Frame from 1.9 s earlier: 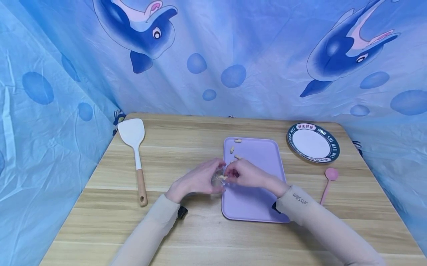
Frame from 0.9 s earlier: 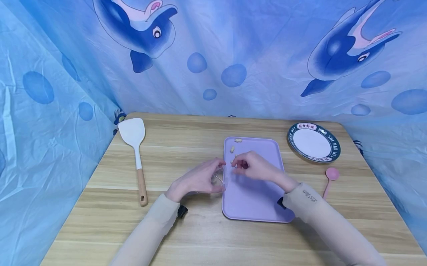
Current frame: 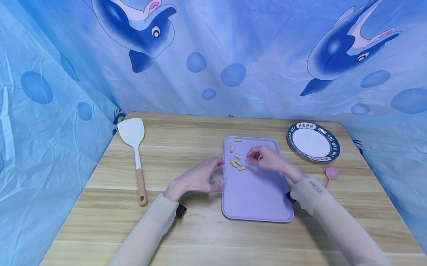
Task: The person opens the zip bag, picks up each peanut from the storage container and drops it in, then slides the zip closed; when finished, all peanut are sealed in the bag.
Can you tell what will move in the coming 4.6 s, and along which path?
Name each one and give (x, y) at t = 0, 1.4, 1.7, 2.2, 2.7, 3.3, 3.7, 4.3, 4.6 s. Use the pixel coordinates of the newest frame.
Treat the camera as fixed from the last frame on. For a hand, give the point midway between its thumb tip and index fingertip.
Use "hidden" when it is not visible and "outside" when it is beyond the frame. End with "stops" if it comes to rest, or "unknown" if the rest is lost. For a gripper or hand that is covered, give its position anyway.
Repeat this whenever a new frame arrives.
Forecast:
peanut in shell: (242, 168) (242, 168) (242, 165) (241, 162) (231, 169) (225, 175) hidden hidden hidden
right hand: (245, 162) (241, 171) (244, 167) (242, 164) (230, 171) (223, 177) (224, 175) (236, 161) (239, 161)

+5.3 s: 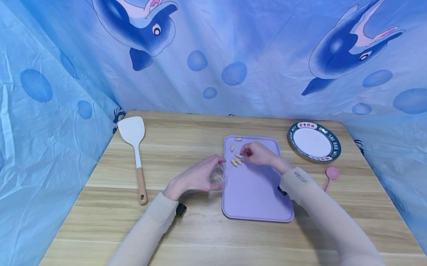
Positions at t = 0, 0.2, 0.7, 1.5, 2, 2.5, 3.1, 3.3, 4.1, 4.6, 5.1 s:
peanut in shell: (238, 156) (238, 156) (240, 153) (231, 164) (226, 175) (225, 177) hidden hidden hidden hidden hidden
right hand: (238, 159) (238, 159) (239, 157) (231, 168) (226, 178) (224, 179) (228, 171) (231, 166) (237, 161) stops

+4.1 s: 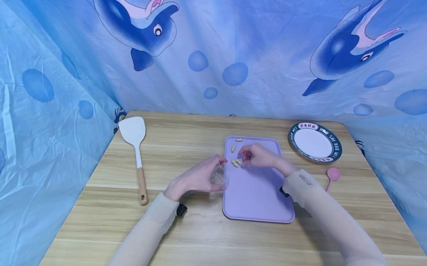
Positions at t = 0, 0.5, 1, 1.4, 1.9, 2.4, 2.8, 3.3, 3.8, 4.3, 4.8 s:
peanut in shell: (238, 162) (238, 161) (238, 160) (239, 156) (231, 164) (227, 173) hidden hidden hidden hidden hidden
right hand: (238, 162) (236, 164) (236, 163) (236, 159) (229, 166) (226, 174) (224, 175) (225, 174) (230, 161) (236, 147) (231, 150)

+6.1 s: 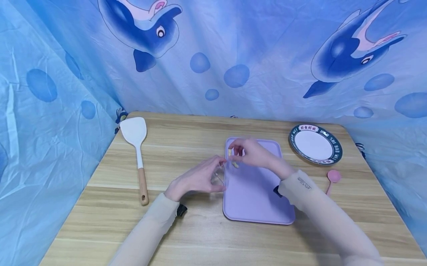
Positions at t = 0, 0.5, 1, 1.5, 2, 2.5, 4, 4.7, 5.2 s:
peanut in shell: (230, 153) (228, 169) (226, 175) hidden hidden hidden hidden hidden hidden
peanut in shell: (236, 165) (236, 165) (236, 165) (236, 165) (236, 165) (236, 165) (234, 159) (227, 168) (224, 173)
right hand: (226, 155) (224, 173) (223, 177) (224, 176) (231, 166) (234, 162) (231, 162) (225, 169) (222, 173)

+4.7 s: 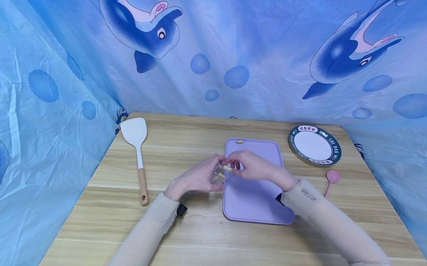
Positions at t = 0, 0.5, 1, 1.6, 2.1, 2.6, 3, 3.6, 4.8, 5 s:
peanut in shell: (240, 141) (240, 141) (240, 141) (240, 141) (239, 142) (239, 142) (240, 143) (238, 155) (225, 175) (222, 175)
right hand: (225, 170) (222, 173) (226, 165) (241, 145) (240, 145) (238, 144) (238, 145) (235, 158) (223, 178) (220, 179)

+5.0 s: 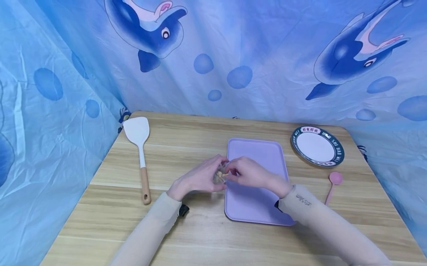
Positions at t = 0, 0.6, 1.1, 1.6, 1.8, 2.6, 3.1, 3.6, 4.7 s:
clear zip bag: (218, 178) (217, 178) (218, 177) (217, 177) (216, 177) (208, 182) (212, 179) (214, 176) (214, 176)
left hand: (225, 176) (224, 177) (224, 174) (222, 171) (222, 171) (217, 163) (212, 162) (211, 157) (216, 161)
right hand: (222, 179) (220, 180) (221, 178) (220, 181) (220, 182) (224, 173) (227, 165) (230, 158) (221, 160)

